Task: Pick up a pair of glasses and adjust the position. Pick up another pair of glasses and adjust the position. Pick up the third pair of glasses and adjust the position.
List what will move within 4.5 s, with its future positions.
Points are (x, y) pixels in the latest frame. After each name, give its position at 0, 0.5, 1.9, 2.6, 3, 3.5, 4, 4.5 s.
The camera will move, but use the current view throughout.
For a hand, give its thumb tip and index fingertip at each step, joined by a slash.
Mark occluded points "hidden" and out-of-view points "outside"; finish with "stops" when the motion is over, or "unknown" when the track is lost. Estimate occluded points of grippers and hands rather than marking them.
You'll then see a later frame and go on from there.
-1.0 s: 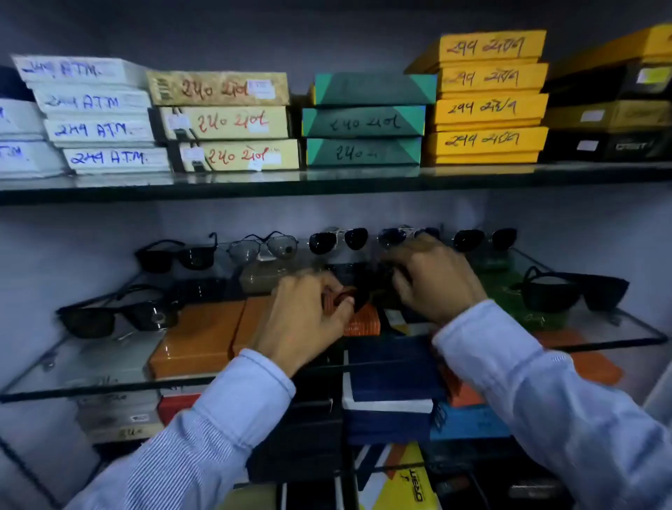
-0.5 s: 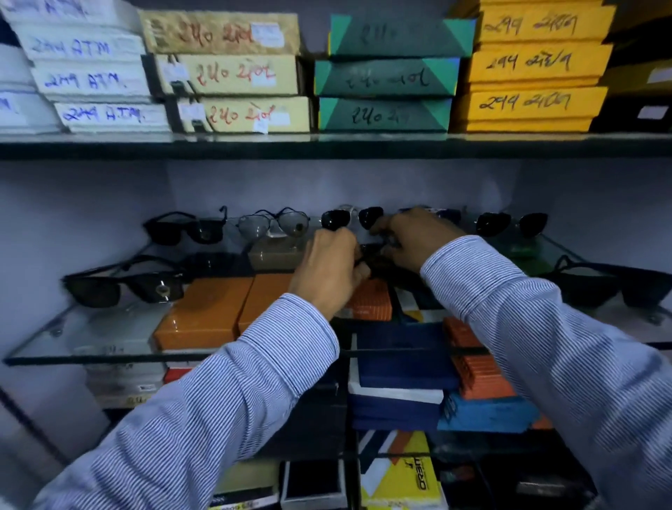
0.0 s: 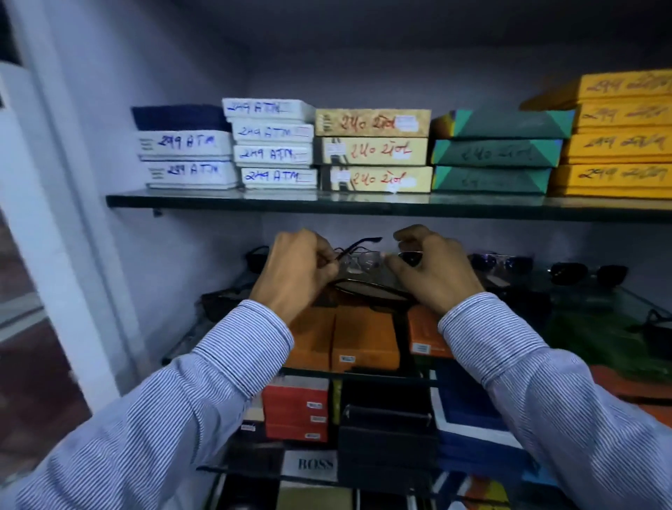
brown-tinted sunglasses: (365, 286) (326, 298) (405, 315) stops
brown-lens sunglasses: hidden hidden (511, 319) (507, 304) (464, 292) (445, 303) (438, 318) (446, 323)
left hand: (333, 263)/(330, 255) (310, 279)/(306, 273) (489, 318)/(476, 320) (497, 301)/(486, 306) (449, 281)/(438, 281) (409, 278)/(410, 270) (403, 289)/(402, 285) (414, 299)/(409, 290)
right hand: (380, 258)/(390, 240) (369, 276)/(383, 272) (544, 311)/(515, 301) (518, 297)/(506, 294) (482, 278)/(477, 275) (480, 265)/(490, 266) (482, 291)/(484, 289) (488, 300)/(490, 297)

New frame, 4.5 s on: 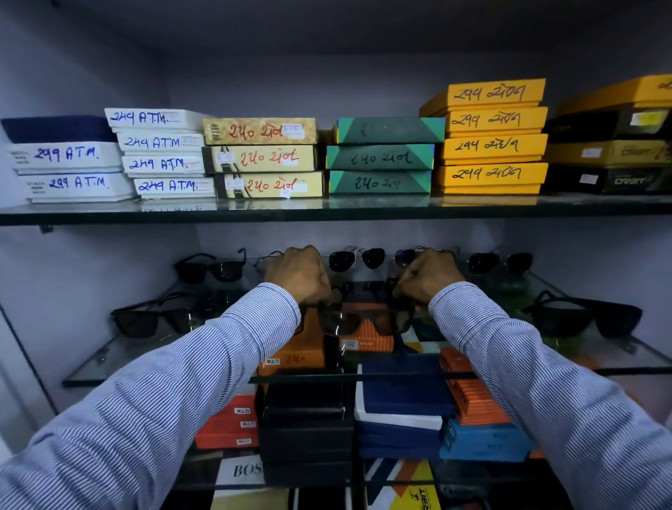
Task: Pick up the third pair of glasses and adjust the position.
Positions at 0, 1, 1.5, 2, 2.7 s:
brown-lens sunglasses: (364, 319) (391, 317) stops
black sunglasses: hidden (440, 284) (463, 247) (469, 274) (466, 283)
left hand: (331, 298)/(327, 290) (420, 274)/(423, 278) (460, 249)/(450, 257) (452, 272)/(452, 271) (464, 259)/(461, 254)
right hand: (401, 294)/(404, 291) (456, 286)/(455, 285) (464, 271)/(473, 269) (492, 266)/(487, 255) (503, 264)/(495, 262)

